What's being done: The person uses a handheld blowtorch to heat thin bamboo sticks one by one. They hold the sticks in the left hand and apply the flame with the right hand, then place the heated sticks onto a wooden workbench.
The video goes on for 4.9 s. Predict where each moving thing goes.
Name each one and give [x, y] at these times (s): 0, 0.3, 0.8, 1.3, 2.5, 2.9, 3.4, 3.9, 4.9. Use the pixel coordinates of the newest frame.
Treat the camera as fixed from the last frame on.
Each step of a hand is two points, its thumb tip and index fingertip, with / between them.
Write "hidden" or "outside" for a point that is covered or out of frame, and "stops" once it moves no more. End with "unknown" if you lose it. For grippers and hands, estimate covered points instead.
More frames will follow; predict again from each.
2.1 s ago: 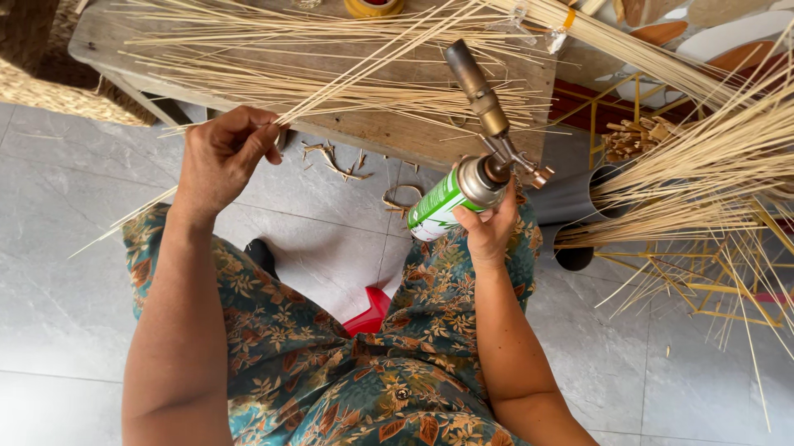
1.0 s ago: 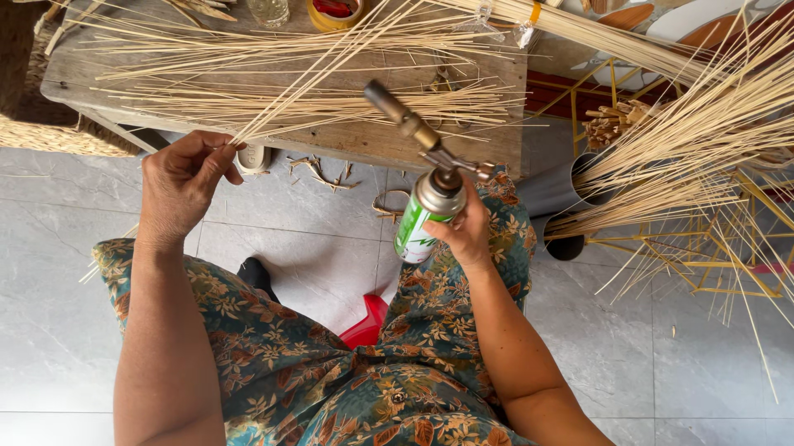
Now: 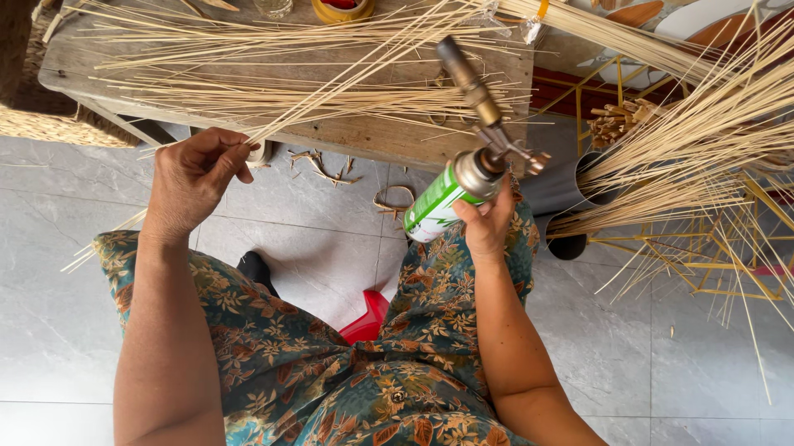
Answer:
blowtorch with green gas canister: [466, 180] [493, 171] [410, 205] [451, 183] [378, 194] [374, 188] [372, 183] [404, 201] [431, 179]
small bunch of thin bamboo sticks: [280, 121] [278, 122] [272, 106] [281, 109] [300, 166] [314, 169] [288, 175] [222, 132] [251, 125]
left hand: [246, 145]/[250, 146] [246, 143]/[251, 145] [254, 125]/[265, 125] [264, 123]/[272, 124] [332, 173]/[331, 168] [294, 177]/[288, 162] [273, 181]/[272, 173] [207, 149]/[216, 149] [219, 154]/[228, 152]
right hand: [460, 204]/[479, 157] [481, 192]/[508, 146] [405, 232]/[416, 177] [442, 206]/[461, 160] [377, 218]/[377, 174] [370, 216]/[376, 172] [368, 210]/[374, 152] [397, 228]/[407, 174] [423, 201]/[442, 153]

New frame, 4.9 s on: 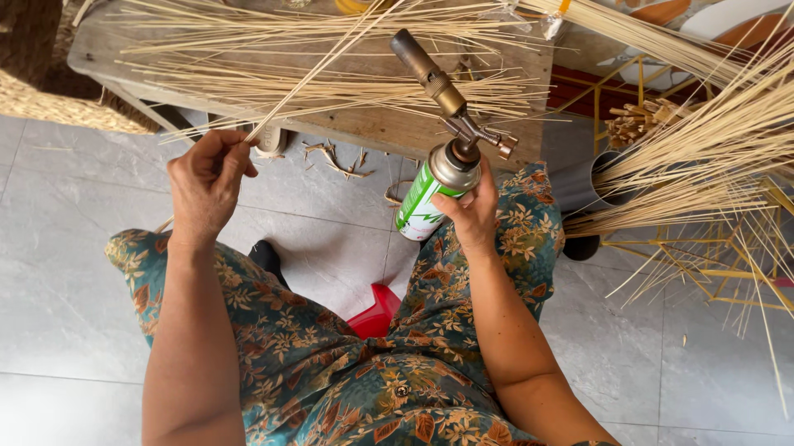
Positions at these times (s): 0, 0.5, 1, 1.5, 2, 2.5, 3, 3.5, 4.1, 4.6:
blowtorch with green gas canister: [448, 173] [506, 139] [516, 139] [442, 177] [497, 150] [481, 154] [391, 211] [402, 201] [472, 169] [501, 159]
small bunch of thin bamboo sticks: [273, 114] [282, 111] [283, 118] [270, 118] [268, 122] [264, 123] [248, 127] [252, 128] [258, 127] [138, 88]
left hand: [242, 142]/[250, 140] [242, 144]/[250, 143] [244, 147]/[251, 148] [240, 143]/[247, 146] [239, 144]/[248, 146] [235, 146]/[244, 147] [234, 141]/[242, 144] [239, 141]/[244, 144] [240, 143]/[248, 144] [221, 58]/[223, 59]
right hand: [440, 195]/[460, 148] [492, 163]/[517, 125] [504, 161]/[533, 122] [438, 200]/[452, 155] [481, 176]/[506, 134] [470, 179]/[489, 139] [389, 237]/[396, 182] [397, 228]/[404, 178] [463, 189]/[487, 143] [491, 180]/[518, 133]

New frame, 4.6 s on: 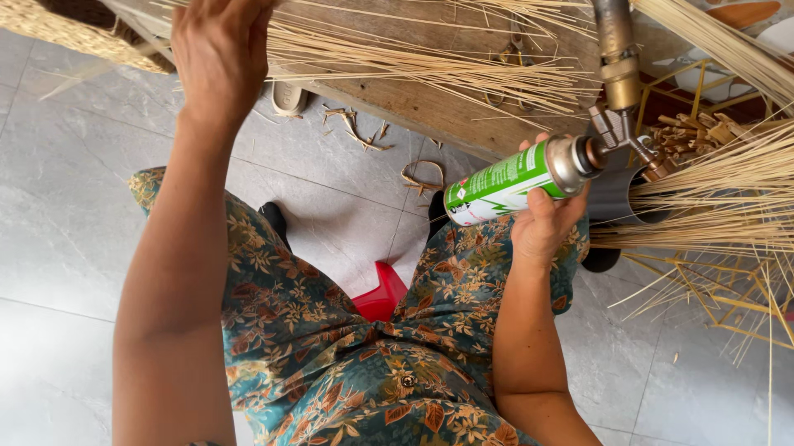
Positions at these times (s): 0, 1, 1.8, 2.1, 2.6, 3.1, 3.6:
blowtorch with green gas canister: [548, 167] [545, 155] [543, 156] [544, 155] [542, 155] [545, 151] [546, 150]
left hand: [256, 14]/[257, 16] [357, 6]/[352, 11] [374, 26]/[366, 30] [375, 15]/[370, 23] [378, 16]/[382, 19] [395, 39]/[394, 29] [398, 44]/[388, 39]
right hand: [534, 190]/[572, 141] [533, 174]/[570, 127] stops

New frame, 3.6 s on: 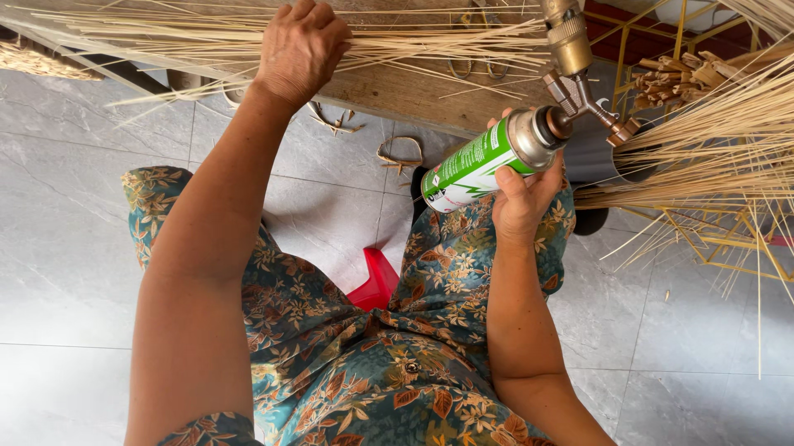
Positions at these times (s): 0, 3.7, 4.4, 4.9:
blowtorch with green gas canister: [514, 141] [375, 81] [375, 81] [375, 88]
small bunch of thin bamboo sticks: hidden hidden [205, 123] [235, 78]
right hand: [502, 169]/[535, 113] [370, 100]/[376, 56] stops

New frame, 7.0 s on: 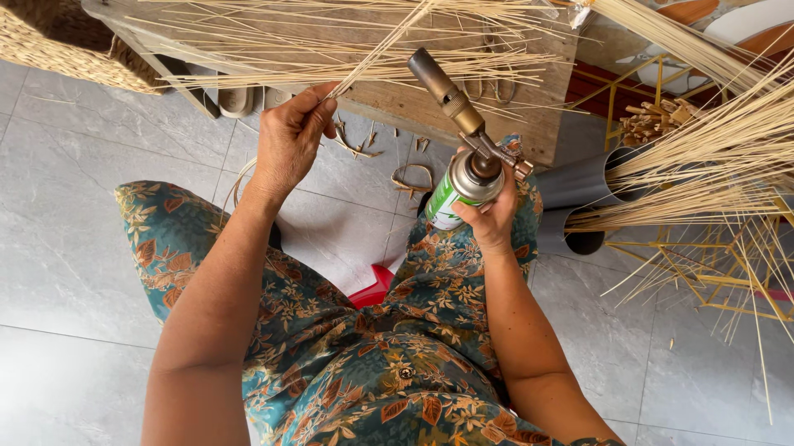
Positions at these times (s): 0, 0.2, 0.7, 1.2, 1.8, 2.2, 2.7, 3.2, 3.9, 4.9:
blowtorch with green gas canister: [470, 181] [485, 171] [508, 163] [508, 167] [469, 171] [515, 154] [558, 140] [545, 139] [509, 152] [458, 175]
small bunch of thin bamboo sticks: [347, 82] [347, 82] [342, 80] [311, 64] [328, 81] [334, 86] [341, 86] [331, 84] [313, 83] [329, 84]
left hand: [335, 103]/[339, 83] [336, 103]/[339, 85] [328, 99]/[332, 85] [299, 80]/[307, 77] [316, 96]/[322, 88] [315, 105]/[322, 97] [312, 110]/[322, 105] [310, 108]/[322, 107] [303, 100]/[318, 102] [320, 97]/[339, 107]
right hand: [459, 202]/[483, 146] [469, 194]/[502, 139] [493, 183]/[528, 135] [496, 185]/[529, 136] [460, 192]/[487, 139] [499, 174]/[536, 129] [543, 157]/[580, 121] [530, 155]/[562, 117] [494, 176]/[520, 129] [449, 199]/[466, 146]

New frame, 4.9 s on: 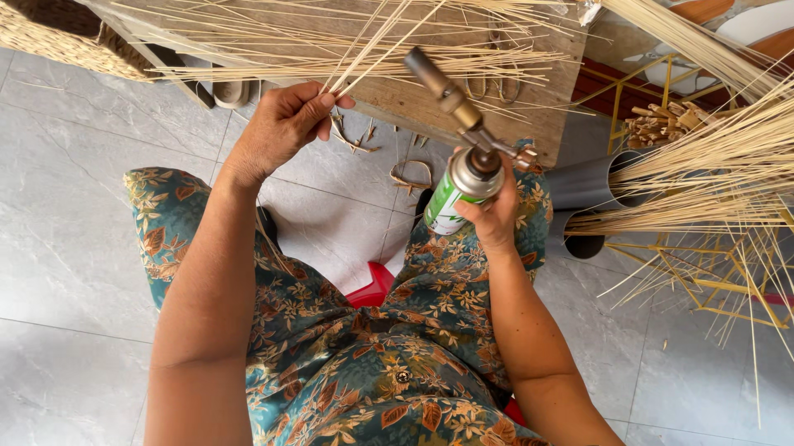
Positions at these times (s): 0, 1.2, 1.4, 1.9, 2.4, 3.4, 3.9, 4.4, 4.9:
blowtorch with green gas canister: [470, 177] [455, 178] [457, 176] [493, 152] [472, 150] [404, 122] [411, 114] [408, 120] [433, 102]
small bunch of thin bamboo sticks: [342, 82] [342, 82] [343, 82] [274, 40] [321, 83] [320, 78] [351, 87] [346, 96] [319, 102]
left hand: [334, 95]/[351, 105] [336, 95]/[354, 101] [336, 95]/[352, 101] [279, 56]/[304, 45] [331, 83]/[343, 77] [334, 84]/[348, 72] [290, 84]/[296, 47] [312, 88]/[332, 43] [317, 109]/[313, 103]
right hand: [461, 202]/[479, 148] [446, 202]/[463, 146] [448, 200]/[464, 147] [491, 175]/[503, 130] [473, 175]/[468, 126] [414, 135]/[402, 101] [413, 135]/[409, 94] [415, 145]/[401, 104] [440, 121]/[425, 82]

